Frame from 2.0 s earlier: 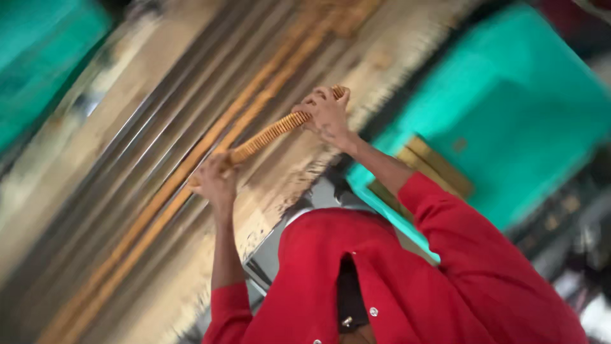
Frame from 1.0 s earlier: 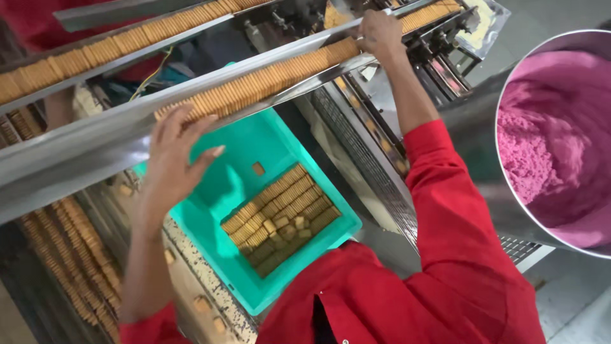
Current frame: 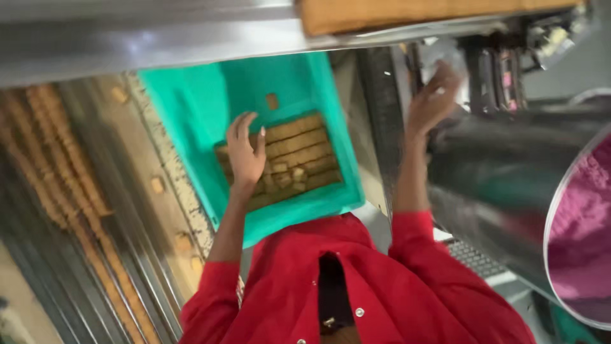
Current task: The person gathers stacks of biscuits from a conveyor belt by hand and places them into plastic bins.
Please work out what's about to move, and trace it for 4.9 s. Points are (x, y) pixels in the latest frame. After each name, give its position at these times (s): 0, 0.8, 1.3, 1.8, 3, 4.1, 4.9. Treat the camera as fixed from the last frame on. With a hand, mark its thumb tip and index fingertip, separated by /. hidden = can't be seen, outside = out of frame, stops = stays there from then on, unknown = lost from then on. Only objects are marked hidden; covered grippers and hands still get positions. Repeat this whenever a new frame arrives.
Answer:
stack of golden biscuits: (280, 132) (280, 132) (271, 139) (269, 136) (89, 115) (368, 27) (368, 27)
left hand: (262, 133)/(259, 120) (239, 140)/(227, 136) (249, 148)/(246, 137) (253, 145)/(240, 131) (85, 107)/(58, 80) (248, 162)/(236, 153) (247, 162)/(239, 156)
right hand: (432, 75)/(438, 67) (313, 142)/(308, 123) (299, 121)/(304, 118) (287, 127)/(296, 115) (231, 73)/(234, 47) (306, 136)/(304, 132) (307, 135)/(307, 128)

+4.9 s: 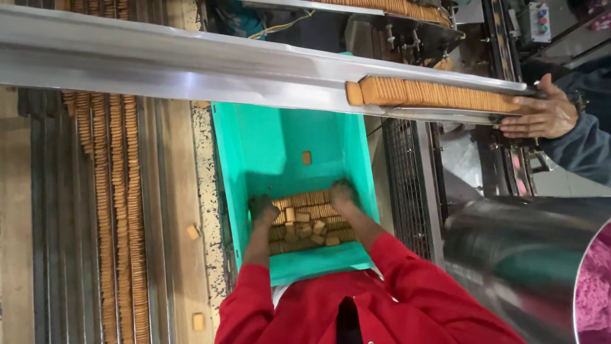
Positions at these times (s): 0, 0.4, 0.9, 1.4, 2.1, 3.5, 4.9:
stack of golden biscuits: (302, 200) (302, 200) (304, 201) (299, 200) (252, 87) (382, 103) (382, 103)
left hand: (274, 207)/(267, 200) (282, 208)/(269, 198) (282, 203)/(271, 186) (279, 202)/(276, 192) (230, 119)/(218, 74) (194, 279)/(193, 272) outside
right hand: (333, 191)/(334, 185) (331, 189)/(333, 189) (316, 189)/(327, 186) (311, 201)/(315, 191) (329, 109)/(327, 91) (297, 189)/(292, 190) (138, 321)/(130, 303)

